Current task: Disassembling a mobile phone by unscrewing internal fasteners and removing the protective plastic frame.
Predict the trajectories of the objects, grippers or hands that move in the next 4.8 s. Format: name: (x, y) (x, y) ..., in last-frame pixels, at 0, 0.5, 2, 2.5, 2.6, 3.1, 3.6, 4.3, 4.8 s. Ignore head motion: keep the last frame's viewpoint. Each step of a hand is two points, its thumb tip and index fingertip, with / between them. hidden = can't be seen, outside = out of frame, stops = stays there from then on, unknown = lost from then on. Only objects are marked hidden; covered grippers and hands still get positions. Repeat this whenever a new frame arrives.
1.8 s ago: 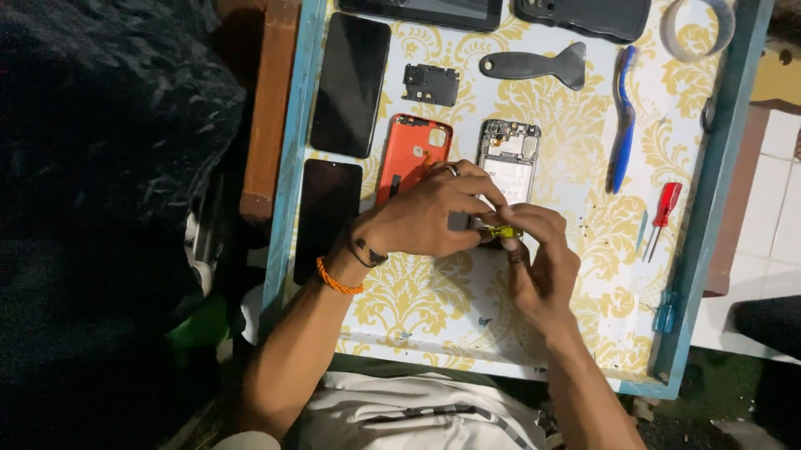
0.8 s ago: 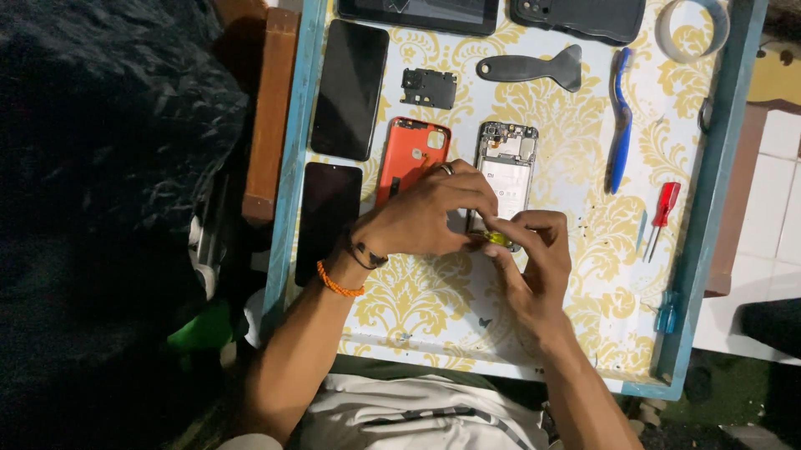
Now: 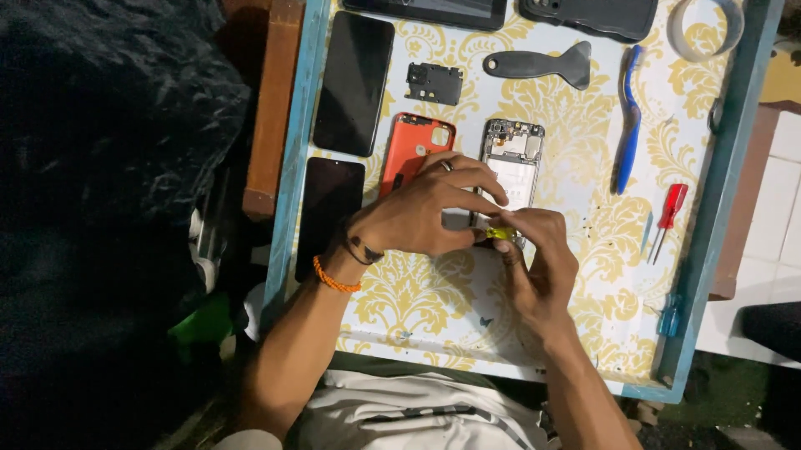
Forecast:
yellow-handled screwdriver: (497, 233) (494, 233) (490, 236) (489, 236) (494, 232) (514, 225) (526, 225) (701, 281) (712, 287)
left hand: (481, 235)/(495, 223) (485, 244)/(489, 224) (469, 203)/(479, 192) (467, 197)/(477, 192) (467, 198)/(477, 192) (462, 199)/(469, 195) (477, 224)/(473, 226) (594, 221)/(583, 223) (584, 219)/(595, 209)
right hand: (496, 239)/(501, 207) (489, 242)/(496, 210) (487, 243)/(494, 223) (490, 242)/(494, 226) (500, 235)/(501, 217) (528, 221)/(541, 202) (549, 219)/(567, 202) (735, 293)/(781, 293) (744, 298)/(784, 298)

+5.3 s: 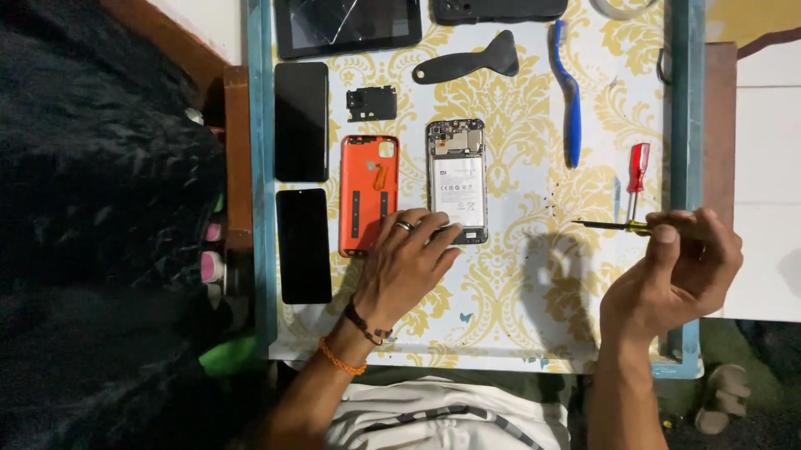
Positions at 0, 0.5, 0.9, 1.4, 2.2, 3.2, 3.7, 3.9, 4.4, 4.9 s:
yellow-handled screwdriver: (630, 226) (596, 221) (589, 222) (586, 226) (584, 228) (573, 234) (579, 235) (582, 245) (557, 286) hidden
left hand: (457, 249)/(458, 226) (458, 240)/(453, 230) (448, 238)/(446, 229) (449, 239)/(446, 235) (453, 238)/(456, 224) (456, 239)/(461, 223) (458, 240)/(456, 224) (489, 240)/(461, 210) (482, 216)/(438, 147) (481, 211)/(437, 149)
right hand: (666, 226)/(702, 215) (632, 221)/(660, 209) (623, 221)/(650, 209) (616, 223)/(643, 211) (614, 222)/(639, 212) (606, 223)/(628, 213) (609, 219)/(649, 199) (596, 223)/(621, 199) (540, 275)/(566, 252) (478, 195)/(491, 172)

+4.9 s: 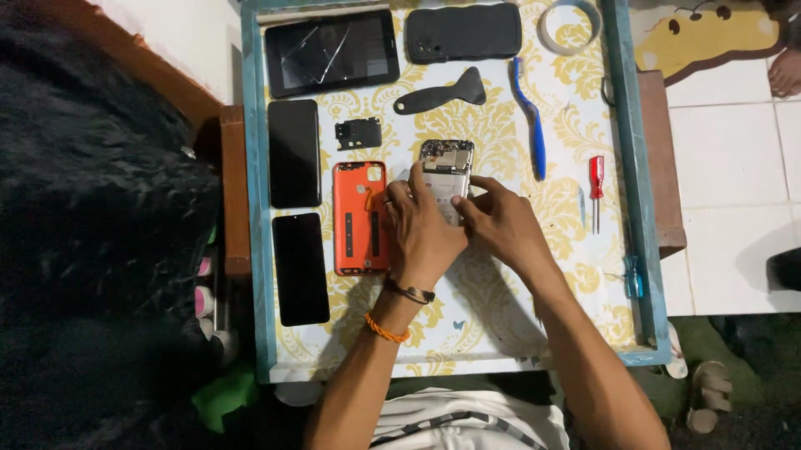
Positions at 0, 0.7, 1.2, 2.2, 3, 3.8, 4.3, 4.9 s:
opened phone with exposed battery: (444, 194) (435, 152) (467, 161) (473, 171) (449, 158) (459, 165) (454, 164) (407, 150)
black plastic speaker cover: hidden (437, 202) hidden hidden hidden hidden hidden (461, 186)
left hand: (461, 218)/(418, 166) (431, 174)/(443, 144) (440, 182)/(447, 177) (444, 195)/(452, 198) (434, 179)/(433, 192) (435, 169)/(449, 169) (440, 183)/(441, 168) (418, 159)/(398, 139)
right hand: (457, 203)/(466, 184) (451, 203)/(452, 165) (447, 190)/(445, 184) (450, 190)/(447, 185) (447, 200)/(448, 180) (444, 190)/(451, 191) (439, 191)/(453, 181) (466, 185)/(480, 171)

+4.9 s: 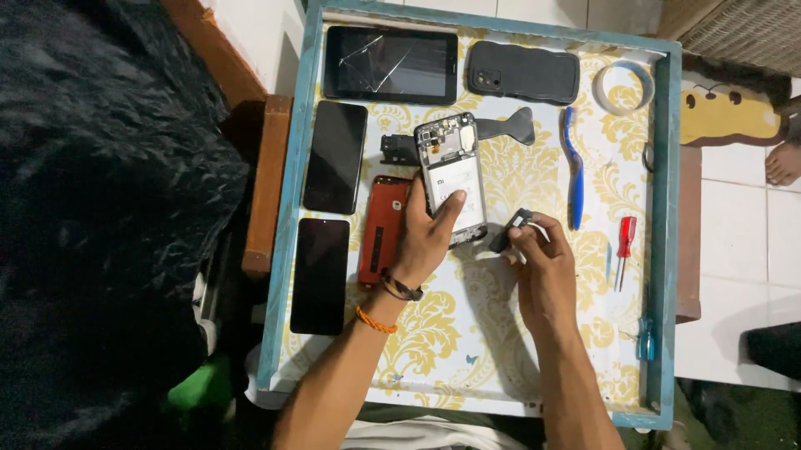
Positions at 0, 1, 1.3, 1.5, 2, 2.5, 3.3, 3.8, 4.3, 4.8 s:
opened phone with exposed battery: (452, 180) (482, 249) (488, 257) (480, 255) stops
black plastic speaker cover: (511, 230) (549, 231) (542, 235) (540, 238) (512, 242) (504, 236) (495, 231) stops
small circuit board: hidden hidden hidden hidden (528, 229) (553, 228) (637, 262) (631, 264) stops
left hand: (472, 194)/(447, 167) (482, 259)/(458, 214) (486, 259)/(473, 220) (541, 255)/(536, 216) (528, 223)/(525, 217) (512, 214)/(512, 208) (503, 210)/(505, 203) stops
right hand: (512, 229)/(525, 217) (559, 227)/(566, 218) (552, 230)/(556, 221) (545, 233)/(549, 225) (525, 232)/(525, 227) (558, 225)/(559, 222) (647, 263)/(650, 251) (637, 271)/(644, 257) (630, 279)/(642, 267) (629, 281)/(646, 269)

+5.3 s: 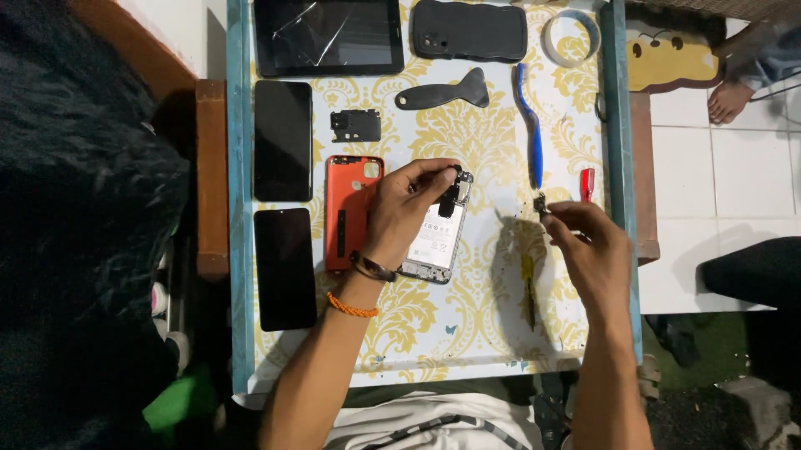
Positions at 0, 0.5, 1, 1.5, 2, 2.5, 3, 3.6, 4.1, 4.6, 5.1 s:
black plastic speaker cover: (448, 196) (447, 199) (484, 224) (504, 233) (492, 217) (489, 211) (496, 217) (503, 217) (501, 218) (497, 217) (495, 220)
small circuit board: (541, 205) (496, 153) stops
left hand: (453, 173)/(454, 164) (457, 178)/(453, 165) (490, 214)/(495, 215) (510, 236)/(513, 225) (500, 224)/(500, 214) (493, 211)/(497, 205) (494, 218)/(497, 207) (489, 221)/(493, 212) (488, 223)/(498, 204) stops
right hand: (543, 220)/(553, 208) (506, 167)/(505, 154) (506, 220)/(504, 210) (530, 237)/(528, 229) (540, 230)/(544, 214) (535, 223)/(532, 200) (517, 222)/(520, 213) (527, 221)/(531, 213) (521, 233)/(524, 222) (508, 233)/(516, 214) (499, 235)/(507, 215)

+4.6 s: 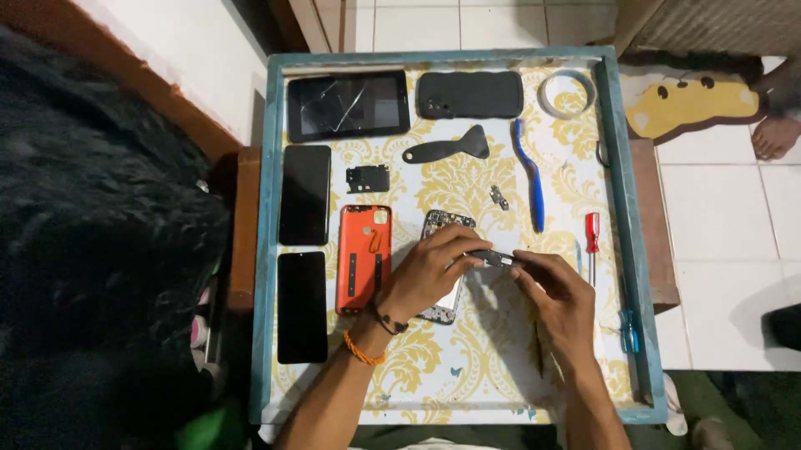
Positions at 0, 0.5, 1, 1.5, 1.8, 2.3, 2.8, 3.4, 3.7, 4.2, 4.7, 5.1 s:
black plastic speaker cover: (493, 257) (491, 259) (510, 199) (486, 202) (483, 204) (480, 203) (479, 191) stops
left hand: (482, 258)/(490, 245) (482, 263)/(490, 244) (460, 268)/(458, 208) (465, 271)/(457, 208) (465, 272)/(458, 210) (465, 271)/(458, 208) (465, 272)/(457, 208) (452, 305)/(455, 213) (454, 307)/(453, 216) (437, 276)/(445, 224) (438, 269)/(445, 226) (433, 269)/(437, 228)
right hand: (508, 273)/(514, 254) (500, 275)/(506, 256) (518, 215)/(529, 200) (489, 218)/(502, 202) (485, 226)/(498, 209) (488, 228)/(501, 215) (483, 214)/(497, 208) (468, 245)/(469, 239) (470, 247)/(470, 240) (469, 252)/(461, 241) (470, 257)/(458, 244) (546, 295)/(551, 281)

